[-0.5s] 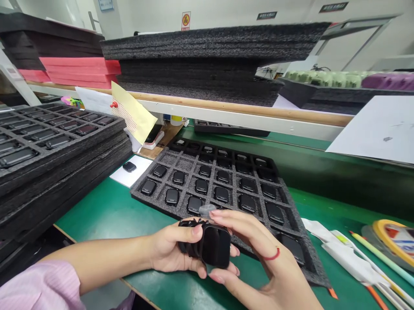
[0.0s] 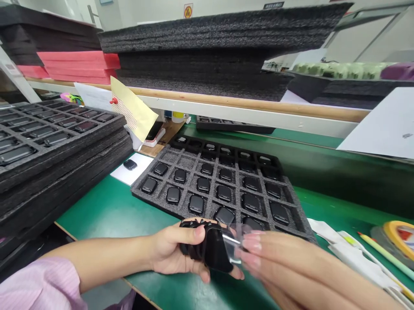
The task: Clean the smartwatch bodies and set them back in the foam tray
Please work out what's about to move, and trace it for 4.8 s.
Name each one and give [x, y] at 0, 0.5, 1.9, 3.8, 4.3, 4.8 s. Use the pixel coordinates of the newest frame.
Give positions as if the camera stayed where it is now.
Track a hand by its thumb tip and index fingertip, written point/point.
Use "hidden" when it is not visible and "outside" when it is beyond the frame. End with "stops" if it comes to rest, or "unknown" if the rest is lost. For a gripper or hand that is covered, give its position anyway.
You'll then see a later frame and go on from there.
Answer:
black smartwatch body: [219, 250] [218, 244] [220, 245] [235, 208] stops
left hand: [202, 227]/[231, 234] [208, 231]/[226, 229] [209, 223]/[230, 246] [203, 213]/[229, 236] [203, 214]/[229, 237] [208, 221]/[222, 244]

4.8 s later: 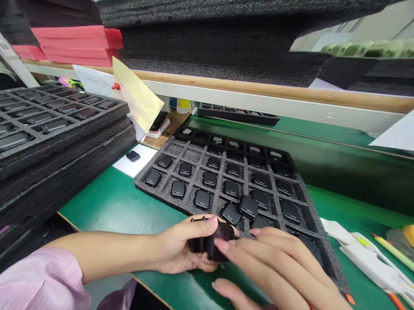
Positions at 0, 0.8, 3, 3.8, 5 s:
stack of black smartwatch bodies: [208, 240] [205, 237] [209, 243] [203, 247] [220, 244]
black smartwatch body: [221, 241] [249, 218] [250, 204] hidden hidden
black smartwatch body: hidden hidden [221, 242] [237, 226] [255, 201]
left hand: [220, 219]/[233, 244] [224, 218]/[225, 230] [217, 207]/[237, 251] [227, 218]/[227, 245] [217, 205]/[238, 246]

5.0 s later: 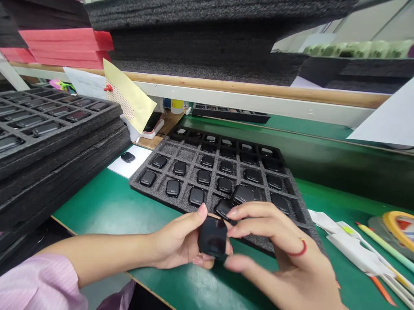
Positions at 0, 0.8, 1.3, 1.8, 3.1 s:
stack of black smartwatch bodies: [212, 238] [215, 239] [216, 239] [214, 236] [247, 196]
clear protective film: hidden [255, 187] [237, 219] hidden hidden
left hand: [208, 201]/[229, 240] [209, 201]/[244, 234] [208, 202]/[235, 241] [209, 210]/[231, 239] [231, 226]/[223, 253]
right hand: [221, 243]/[228, 237] [273, 209]/[280, 198] [271, 257]/[243, 241] [216, 266]/[207, 241] [237, 202]/[232, 183]

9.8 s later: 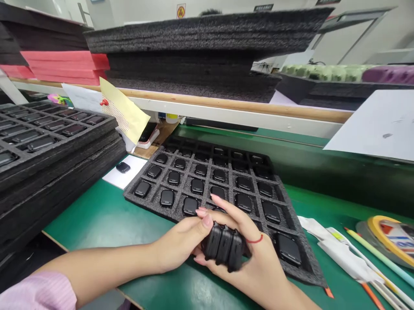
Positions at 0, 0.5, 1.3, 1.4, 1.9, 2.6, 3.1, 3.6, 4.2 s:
stack of black smartwatch bodies: [223, 245] [223, 245] [221, 245] [220, 245] [219, 247] [216, 240] [215, 243] [214, 248] [219, 240]
left hand: [216, 213]/[226, 242] [217, 212]/[231, 241] [238, 282]/[237, 251] [237, 283]/[237, 249] [242, 287]/[231, 258] [236, 271]/[236, 232] [227, 261]/[239, 235] [230, 261]/[241, 250] [239, 300]/[243, 240]
right hand: [204, 247]/[211, 196] [204, 247]/[213, 189] [202, 255]/[215, 191] [201, 254]/[214, 192] [202, 254]/[201, 203] [202, 271]/[208, 197] [198, 262]/[196, 212] [202, 259]/[205, 194] [199, 253]/[221, 190]

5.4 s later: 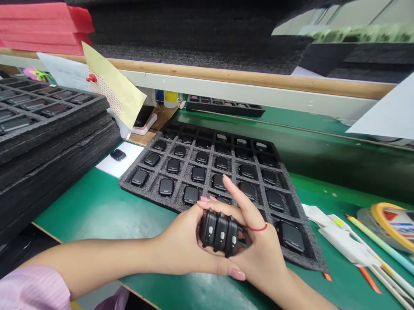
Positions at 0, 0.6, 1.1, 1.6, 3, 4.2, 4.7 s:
stack of black smartwatch bodies: [219, 232] [223, 234] [221, 230] [215, 231] [219, 242] [212, 239] [213, 242]
left hand: [254, 300]/[235, 225] [240, 271]/[239, 226] [234, 241]/[238, 218] [242, 265]/[250, 242] [243, 273]/[246, 233] [233, 253]/[231, 230] [238, 266]/[238, 230]
right hand: [200, 238]/[217, 185] [204, 238]/[213, 191] [204, 234]/[211, 191] [204, 234]/[221, 185] [260, 195]/[231, 177] [224, 238]/[206, 204] [220, 241]/[213, 201]

